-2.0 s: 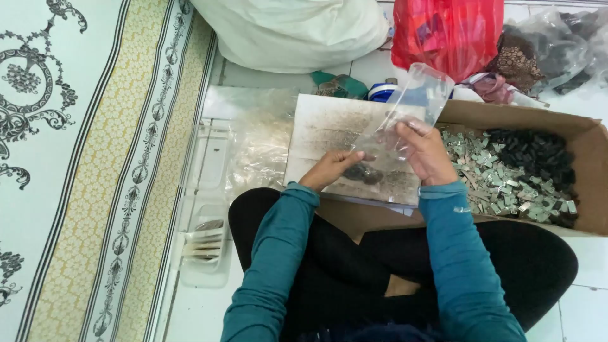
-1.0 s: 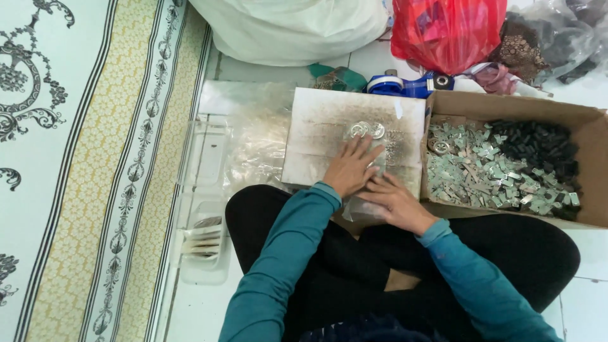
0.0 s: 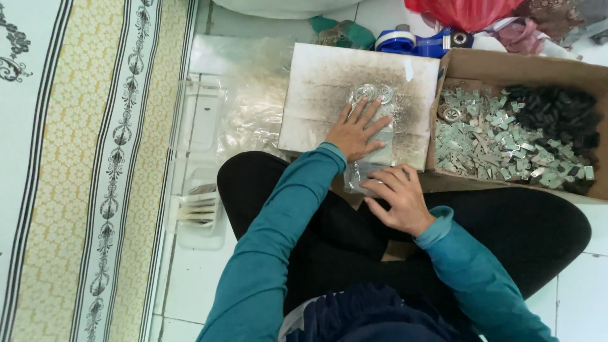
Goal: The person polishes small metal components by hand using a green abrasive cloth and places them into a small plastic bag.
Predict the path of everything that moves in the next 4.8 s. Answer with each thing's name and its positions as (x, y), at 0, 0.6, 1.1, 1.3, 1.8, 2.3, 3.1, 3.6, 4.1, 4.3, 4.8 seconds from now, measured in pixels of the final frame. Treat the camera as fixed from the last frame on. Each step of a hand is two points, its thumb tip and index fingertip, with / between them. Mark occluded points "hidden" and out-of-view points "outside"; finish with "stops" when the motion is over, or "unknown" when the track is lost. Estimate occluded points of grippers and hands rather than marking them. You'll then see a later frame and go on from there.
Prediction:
small clear plastic bag with metal rings: (370, 136) (371, 135) (372, 121) (374, 122) (376, 129) (377, 118) (372, 109) stops
left hand: (384, 145)/(391, 118) (385, 143)/(391, 116) (336, 156)/(361, 128) (340, 160)/(362, 135) (343, 155)/(360, 126) (355, 114)/(354, 115) (361, 152)/(368, 128) (362, 131)/(365, 126) (362, 121)/(358, 117) (362, 116)/(358, 111) (355, 110)/(355, 105)
right hand: (364, 200)/(362, 184) (350, 201)/(352, 196) (403, 170)/(378, 147) (394, 170)/(378, 145) (395, 145)/(395, 139) (391, 118)/(414, 99) (378, 111)/(379, 109) (369, 136)/(379, 109) (387, 123)/(389, 122) (386, 113)/(389, 112) (385, 110)/(392, 112)

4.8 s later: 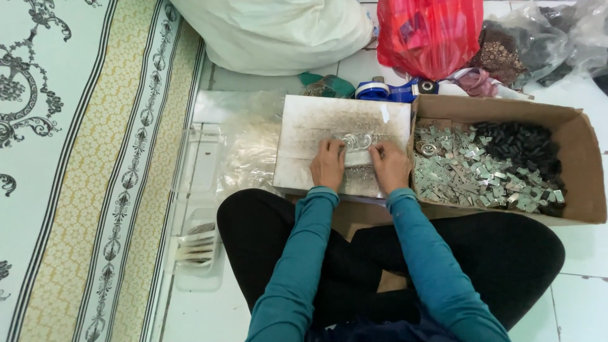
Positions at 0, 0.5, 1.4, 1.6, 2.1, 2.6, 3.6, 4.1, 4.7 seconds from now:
left hand: (343, 150)/(342, 146) (351, 164)/(351, 155) (348, 158)/(346, 158) (341, 157)/(346, 152) (342, 157)/(343, 155) (339, 150)/(349, 145) stops
right hand: (369, 149)/(376, 150) (371, 151)/(368, 149) (371, 153)/(368, 151) (372, 152)/(369, 148) (368, 154)/(369, 148) (370, 145)/(377, 141) (408, 84)/(407, 83) (403, 81)/(407, 80) (420, 80)/(429, 65)

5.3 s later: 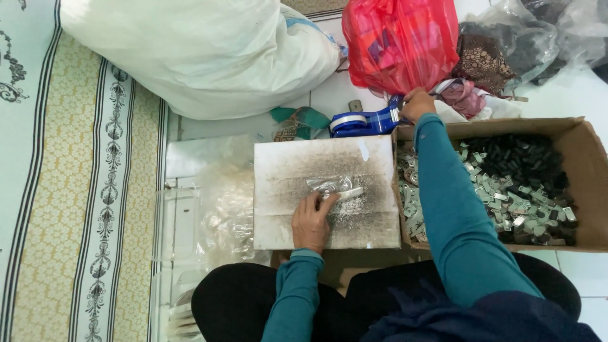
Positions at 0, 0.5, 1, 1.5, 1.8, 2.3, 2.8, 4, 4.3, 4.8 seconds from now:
small clear plastic bag with metal rings: (336, 189) (336, 189) (336, 189) (330, 192) (336, 193) (341, 193) (332, 196) (174, 294) (184, 286) (188, 287)
left hand: (322, 203)/(337, 197) (323, 203)/(338, 196) (326, 202)/(337, 196) (326, 203)/(338, 198) (327, 205)/(339, 199) (334, 205)/(336, 197) (327, 202)/(328, 197) (161, 299)/(166, 293) (174, 296)/(176, 298) (204, 260)/(204, 245)
right hand: (403, 111)/(407, 100) (408, 99)/(417, 81) (355, 170)/(340, 136) (350, 191)/(321, 164) (352, 190)/(329, 148) (348, 205)/(351, 182) (344, 203)/(347, 199) (189, 284)/(191, 288) (202, 280)/(205, 280) (214, 254)/(209, 248)

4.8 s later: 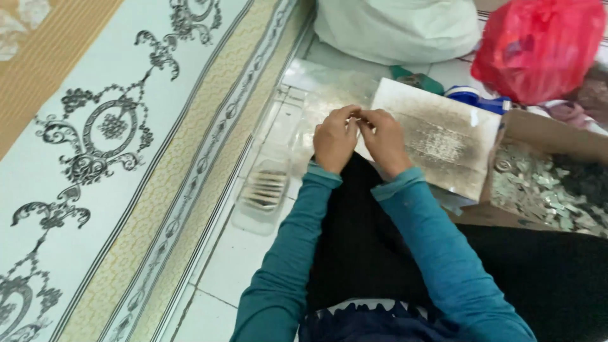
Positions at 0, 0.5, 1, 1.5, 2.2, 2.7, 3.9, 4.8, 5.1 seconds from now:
green and brown patterned cloth: (416, 81) (416, 81) (416, 81) (411, 79) (451, 136) (447, 147) (455, 144) (456, 135) (482, 135)
left hand: (352, 121)/(358, 110) (432, 155)/(434, 148) (420, 126)/(422, 111) (420, 121)/(421, 105) (423, 124)/(433, 121) (433, 134)/(429, 134) (470, 111)/(464, 105) (471, 112)/(462, 118) (518, 112)/(497, 116)
right hand: (360, 121)/(357, 116) (469, 163)/(465, 157) (434, 93)/(432, 89) (419, 66)/(419, 93) (505, 104)/(468, 108) (462, 136)/(436, 136) (487, 122)/(473, 120) (479, 96)/(469, 94) (495, 110)/(486, 105)

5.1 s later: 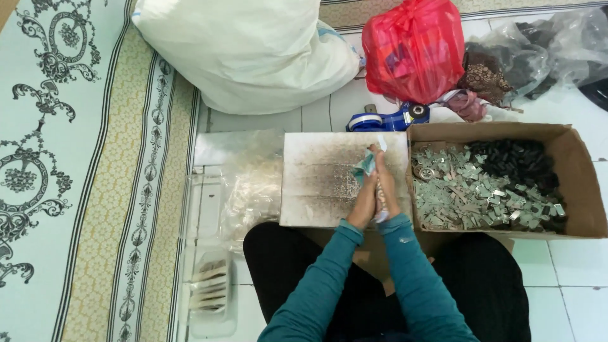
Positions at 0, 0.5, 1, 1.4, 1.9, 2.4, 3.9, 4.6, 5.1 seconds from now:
green and brown patterned cloth: (372, 179) (373, 186) (361, 200) (346, 169) (320, 103) (323, 120) (313, 112) stops
left hand: (384, 164)/(378, 157) (368, 178)/(370, 176) (360, 180)/(374, 177) (339, 165)/(341, 160) (305, 93)/(301, 88) (331, 129)/(327, 119) (421, 181)/(421, 159) (418, 171)/(424, 155) (401, 174)/(404, 158)
right hand: (368, 160)/(363, 150) (368, 166)/(365, 155) (364, 180)/(358, 165) (360, 181)/(349, 163) (342, 144)/(342, 134) (344, 123)/(351, 108) (431, 172)/(432, 170) (425, 171)/(424, 168) (418, 168)/(419, 162)

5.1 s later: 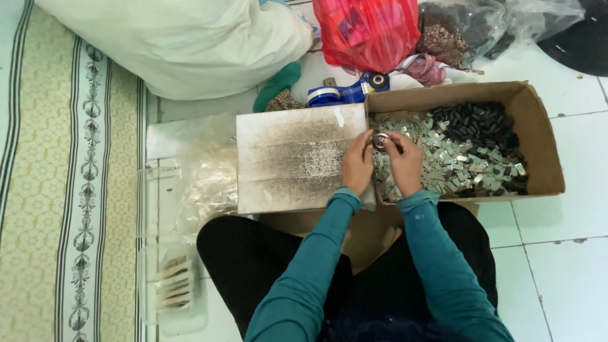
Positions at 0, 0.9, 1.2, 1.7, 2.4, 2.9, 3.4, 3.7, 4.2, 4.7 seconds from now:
round silver metal ring: (380, 142) (319, 155) stops
round silver metal ring: hidden hidden hidden (401, 145) (335, 153) (330, 156) stops
left hand: (367, 146)/(369, 129) (388, 150)/(396, 136) (391, 151)/(390, 148) (393, 148)/(395, 127) (332, 158)/(328, 146) (372, 153)/(384, 142) (381, 152)/(378, 132) (381, 152)/(379, 133) (386, 153)/(389, 146) (385, 164)/(386, 164)
right hand: (384, 138)/(384, 132) (400, 133)/(397, 128) (392, 149)/(392, 143) (402, 143)/(401, 140) (335, 149)/(337, 143) (396, 135)/(394, 130) (383, 156)/(383, 149) (390, 152)/(387, 144) (398, 158)/(398, 155) (408, 169)/(404, 157)

